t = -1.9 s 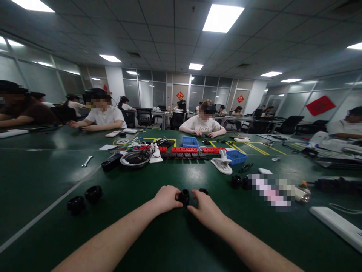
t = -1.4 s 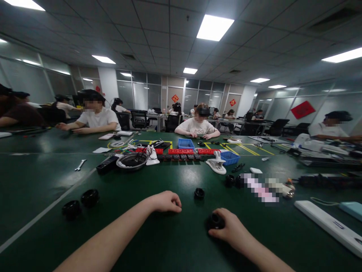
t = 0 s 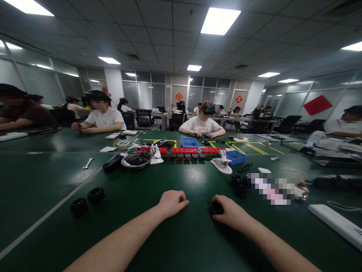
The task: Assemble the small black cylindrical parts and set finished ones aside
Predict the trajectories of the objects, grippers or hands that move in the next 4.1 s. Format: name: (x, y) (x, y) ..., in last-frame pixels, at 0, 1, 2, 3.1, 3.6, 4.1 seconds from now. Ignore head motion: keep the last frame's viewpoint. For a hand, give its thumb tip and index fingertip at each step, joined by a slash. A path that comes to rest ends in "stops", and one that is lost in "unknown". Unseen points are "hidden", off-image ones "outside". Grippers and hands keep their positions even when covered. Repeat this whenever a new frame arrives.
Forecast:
small black cylindrical part: (217, 208) (245, 188) stops
black cylindrical part with ring: (96, 196) (96, 196) (119, 165) (154, 183) (196, 197) (196, 197)
left hand: (190, 201)/(185, 202) (190, 201)/(185, 203) (133, 169)/(123, 163) (159, 187)/(154, 182) (200, 203)/(194, 185) (198, 202)/(199, 191)
right hand: (217, 216)/(214, 205) (241, 189)/(242, 182) (216, 210)/(219, 213) (216, 208)/(218, 211) (211, 209)/(207, 195) (200, 207)/(196, 198)

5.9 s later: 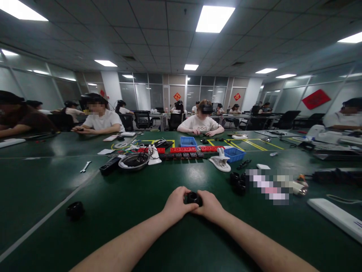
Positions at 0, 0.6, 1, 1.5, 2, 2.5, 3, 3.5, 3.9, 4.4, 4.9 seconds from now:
left hand: (196, 206)/(191, 196) (194, 209)/(195, 196) (193, 208)/(196, 195) (196, 207)/(192, 196) (195, 210)/(197, 196) (195, 209)/(196, 195) (196, 206)/(191, 195) (195, 212)/(196, 198) (197, 213)/(196, 199) (196, 208)/(194, 197) (198, 212)/(199, 197)
right hand: (192, 209)/(198, 202) (198, 214)/(190, 202) (199, 212)/(192, 204) (192, 210)/(197, 201) (199, 214)/(192, 203) (199, 214)/(194, 205) (192, 208)/(196, 199) (200, 215)/(194, 205) (199, 217)/(196, 205) (195, 217)/(191, 198) (200, 216)/(193, 204)

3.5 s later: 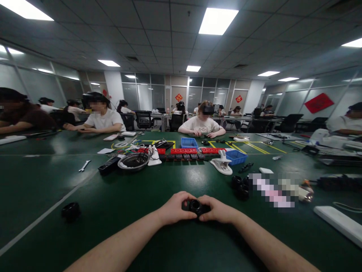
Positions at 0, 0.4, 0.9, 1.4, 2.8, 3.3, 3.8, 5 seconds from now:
right hand: (201, 221)/(194, 210) (199, 223)/(197, 209) (195, 222)/(191, 202) (201, 222)/(193, 209) (201, 220)/(195, 210) (192, 216)/(199, 206) (201, 220)/(194, 208) (197, 221)/(193, 206)

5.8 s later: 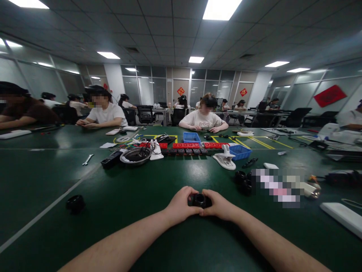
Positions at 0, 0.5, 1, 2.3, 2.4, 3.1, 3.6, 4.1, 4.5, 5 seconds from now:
right hand: (200, 214)/(202, 203) (200, 216)/(195, 198) (203, 212)/(197, 203) (205, 214)/(197, 204) (205, 214)/(199, 204) (202, 215)/(195, 199) (204, 214)/(197, 203) (197, 210)/(202, 202) (202, 214)/(196, 201) (204, 213)/(196, 203)

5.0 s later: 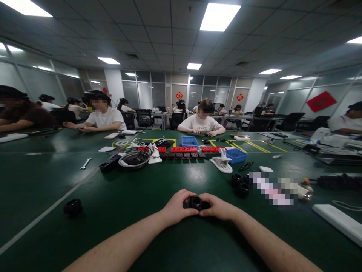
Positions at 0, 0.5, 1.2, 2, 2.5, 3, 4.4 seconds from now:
right hand: (201, 215)/(193, 206) (195, 217)/(199, 205) (200, 216)/(193, 205) (193, 215)/(198, 206) (198, 218)/(193, 202) (199, 215)/(194, 206) (197, 214)/(193, 205)

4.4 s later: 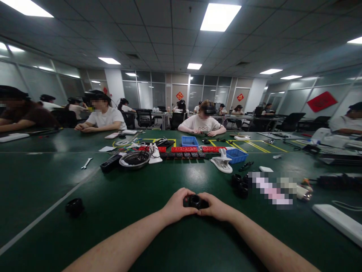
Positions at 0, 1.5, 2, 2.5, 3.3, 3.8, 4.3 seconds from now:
right hand: (198, 214)/(193, 204) (197, 213)/(196, 205) (192, 215)/(195, 201) (199, 215)/(192, 204) (193, 217)/(191, 197) (199, 214)/(192, 203) (199, 216)/(195, 205)

